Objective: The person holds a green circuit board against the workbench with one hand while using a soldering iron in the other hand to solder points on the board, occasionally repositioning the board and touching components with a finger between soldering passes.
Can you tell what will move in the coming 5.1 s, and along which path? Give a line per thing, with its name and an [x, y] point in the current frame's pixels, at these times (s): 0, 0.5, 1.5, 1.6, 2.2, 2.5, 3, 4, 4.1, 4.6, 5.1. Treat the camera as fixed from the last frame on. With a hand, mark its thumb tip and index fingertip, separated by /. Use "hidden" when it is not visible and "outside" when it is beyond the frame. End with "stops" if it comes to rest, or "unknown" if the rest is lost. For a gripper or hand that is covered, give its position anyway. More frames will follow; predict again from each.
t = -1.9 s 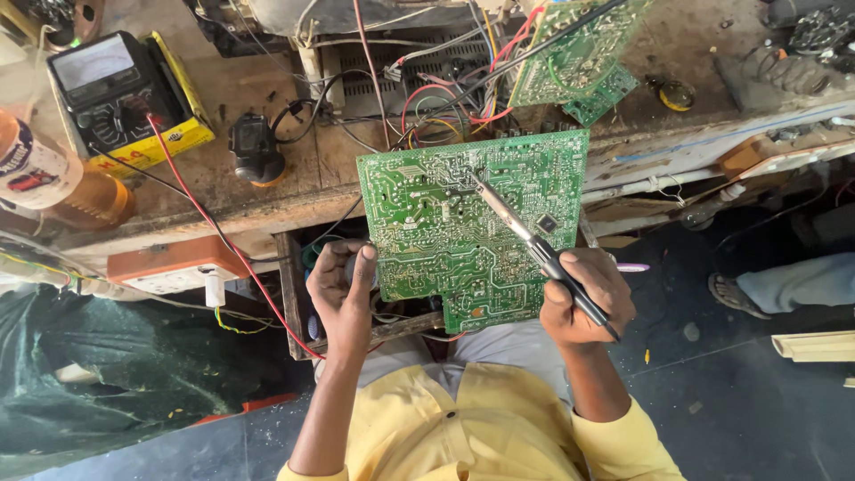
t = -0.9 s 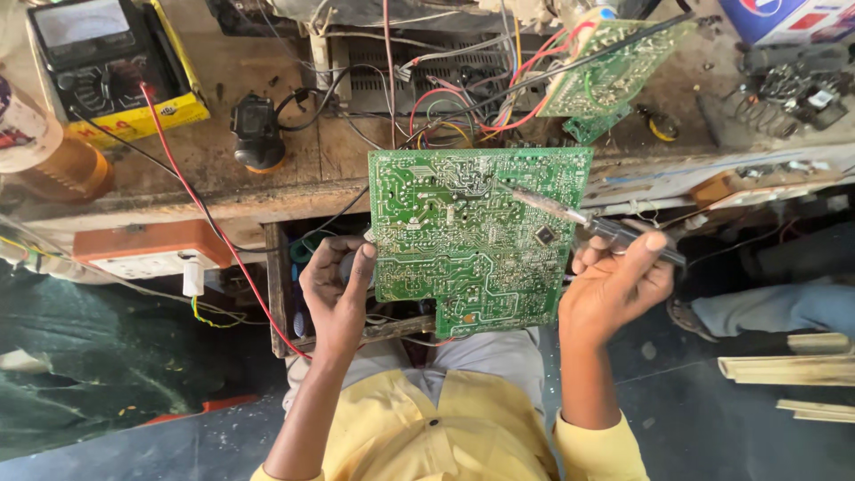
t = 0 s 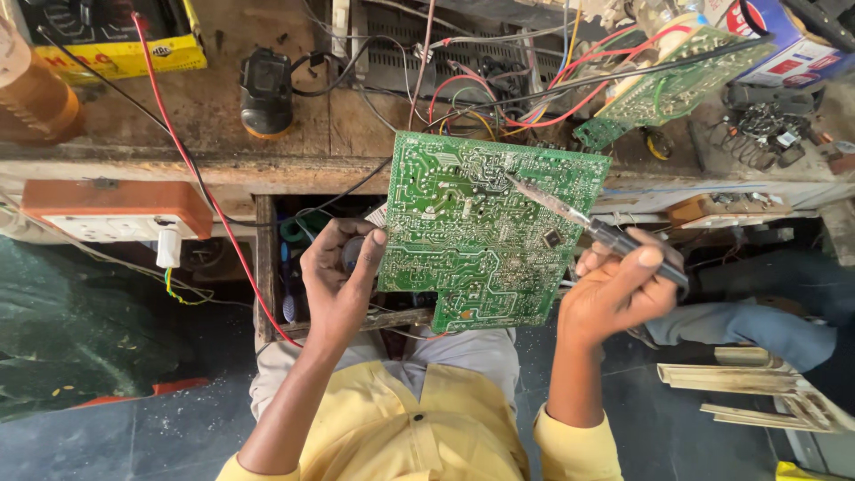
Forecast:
black-handled soldering iron: [601, 232] [574, 254] [600, 264] [608, 268] [621, 278] [625, 278] [604, 251] [588, 223] [588, 222] [597, 216] [601, 214]
small blue solder wire spool: [354, 253] [361, 253] [344, 247] [336, 245] [411, 214] [451, 196] [459, 187] [459, 184] [459, 184] [466, 191] [468, 191]
left hand: [380, 234]/[376, 238] [387, 233]/[384, 239] [370, 229]/[366, 232] [359, 226]/[354, 228] [450, 193]/[447, 179] [489, 179]/[487, 167] [489, 174]/[489, 164] [488, 170]/[487, 161] [488, 170]/[487, 162] [492, 175]/[490, 171] [489, 176]/[488, 169]
right hand: [653, 254]/[631, 239] [581, 290]/[615, 263] [620, 301]/[643, 270] [635, 306]/[656, 277] [654, 312]/[658, 285] [657, 317]/[675, 295] [628, 271]/[640, 255] [605, 245]/[620, 222] [606, 243]/[621, 219] [624, 232]/[625, 216] [627, 228]/[629, 212]

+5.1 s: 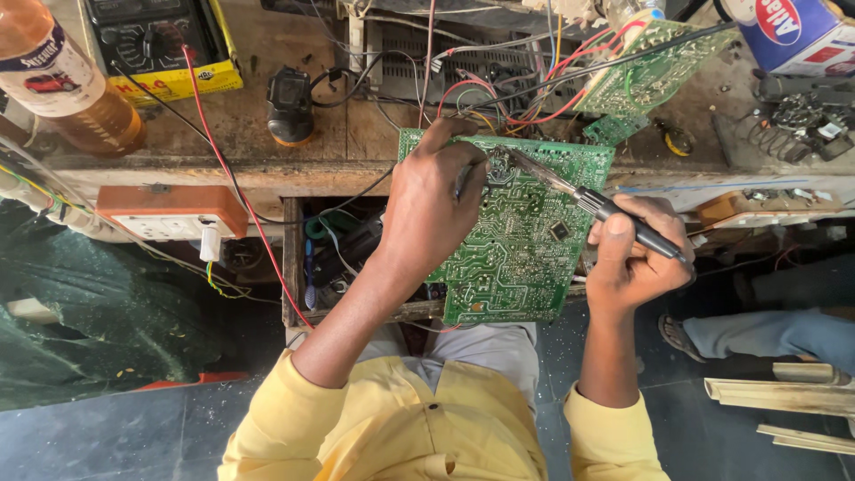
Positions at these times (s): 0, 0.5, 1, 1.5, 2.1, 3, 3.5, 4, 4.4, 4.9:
black-handled soldering iron: [594, 203] [598, 202] [598, 203] [596, 203] [595, 204] [610, 219] [583, 238] [556, 256] [534, 270] [516, 257]
small blue solder wire spool: [461, 184] [464, 186] [464, 186] [461, 185] [461, 186] [449, 192] [194, 395] [199, 371] [286, 288] [347, 223]
left hand: [480, 169]/[480, 163] [480, 172]/[480, 167] [483, 172]/[482, 167] [482, 172]/[482, 165] [483, 170]/[482, 165] [481, 184]/[469, 173] [223, 400]/[222, 390] [216, 348]/[210, 348] [314, 260]/[304, 255] [371, 206]/[371, 205]
right hand: [618, 215]/[624, 200] [624, 213]/[628, 198] [623, 213]/[629, 196] [621, 214]/[627, 197] [623, 217]/[627, 199] [650, 234]/[655, 215] unknown

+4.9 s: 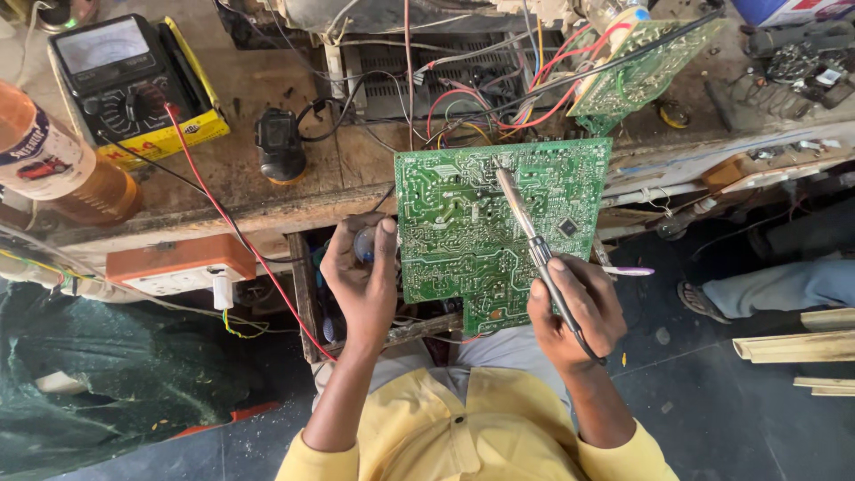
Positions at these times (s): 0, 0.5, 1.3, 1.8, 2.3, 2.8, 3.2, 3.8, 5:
black-handled soldering iron: [541, 255] [526, 259] [506, 263] [515, 261] [517, 264] [510, 263] [504, 263] [562, 250] [516, 259]
left hand: [387, 225]/[387, 224] [394, 232]/[395, 234] stops
right hand: [540, 276]/[558, 261] [520, 281]/[531, 267] [503, 285]/[491, 276] [509, 278]/[506, 269] [510, 288]/[511, 278] [506, 284]/[501, 274] [498, 285]/[490, 275] [551, 269]/[550, 261] [510, 286]/[509, 274]

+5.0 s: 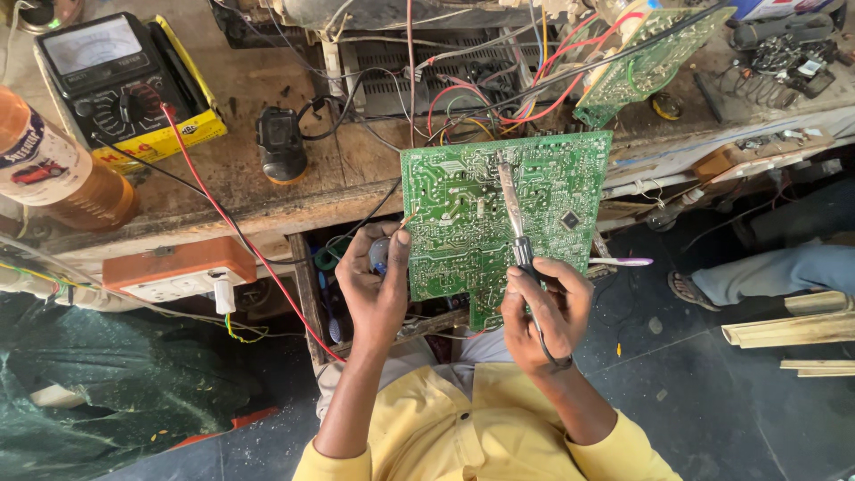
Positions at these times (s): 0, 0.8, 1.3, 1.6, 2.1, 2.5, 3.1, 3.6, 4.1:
black-handled soldering iron: [524, 254] [525, 254] [529, 251] [593, 237] [586, 225] [587, 219] [626, 192] [627, 151] [631, 145]
right hand: [517, 280]/[517, 269] [517, 276]/[518, 267] [528, 273]/[530, 266] [598, 261]/[611, 242] [612, 240]/[617, 222] [613, 230]/[618, 213] [673, 185]/[649, 194] [694, 126]/[665, 158] [703, 116]/[670, 140]

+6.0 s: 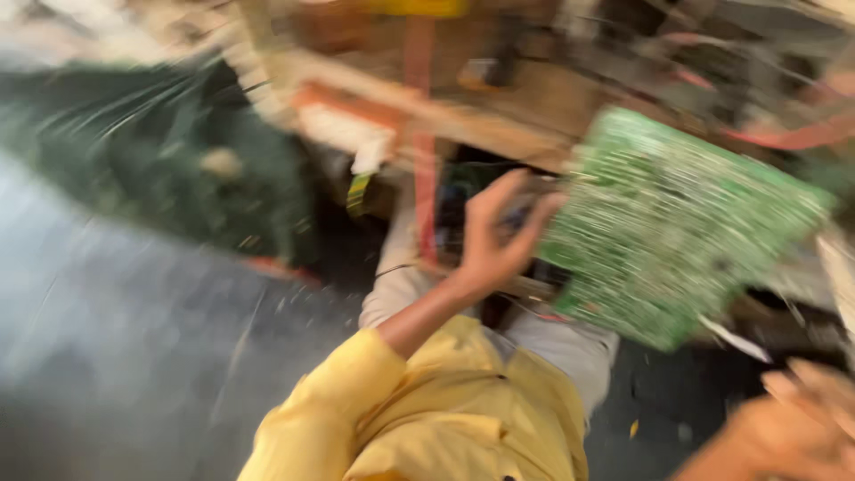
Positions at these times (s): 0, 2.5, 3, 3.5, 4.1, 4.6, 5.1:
black-handled soldering iron: hidden outside outside outside outside [848, 361] [819, 350]
large green circuit board: [675, 227] [666, 243] stops
small blue solder wire spool: [514, 216] hidden hidden hidden [643, 224] [643, 183] [644, 192]
right hand: [854, 383]/outside outside outside outside outside outside [847, 402]/outside

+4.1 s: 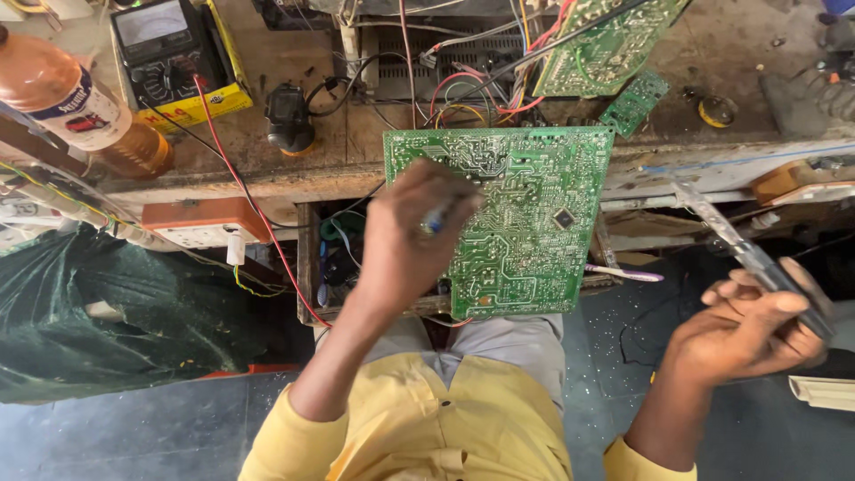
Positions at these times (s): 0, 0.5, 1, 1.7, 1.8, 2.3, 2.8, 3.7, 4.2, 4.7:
black-handled soldering iron: [755, 261] [675, 259] [641, 261] [591, 214] [591, 213] [591, 206] [602, 206] [611, 180] [609, 168] [608, 171]
small blue solder wire spool: [433, 220] [427, 184] [434, 190] hidden hidden hidden hidden hidden hidden hidden
left hand: [480, 203]/[477, 192] [458, 168]/[454, 159] [466, 174]/[460, 166] [468, 168]/[465, 166] [469, 167]/[465, 166] stops
right hand: [795, 298]/[777, 275] [708, 296]/[707, 270] [671, 299]/[680, 266] [616, 238]/[627, 209] [616, 237]/[627, 209] [617, 231]/[624, 201] [630, 232]/[634, 201] [649, 185]/[637, 178] [645, 168]/[634, 162] [646, 176]/[636, 169]

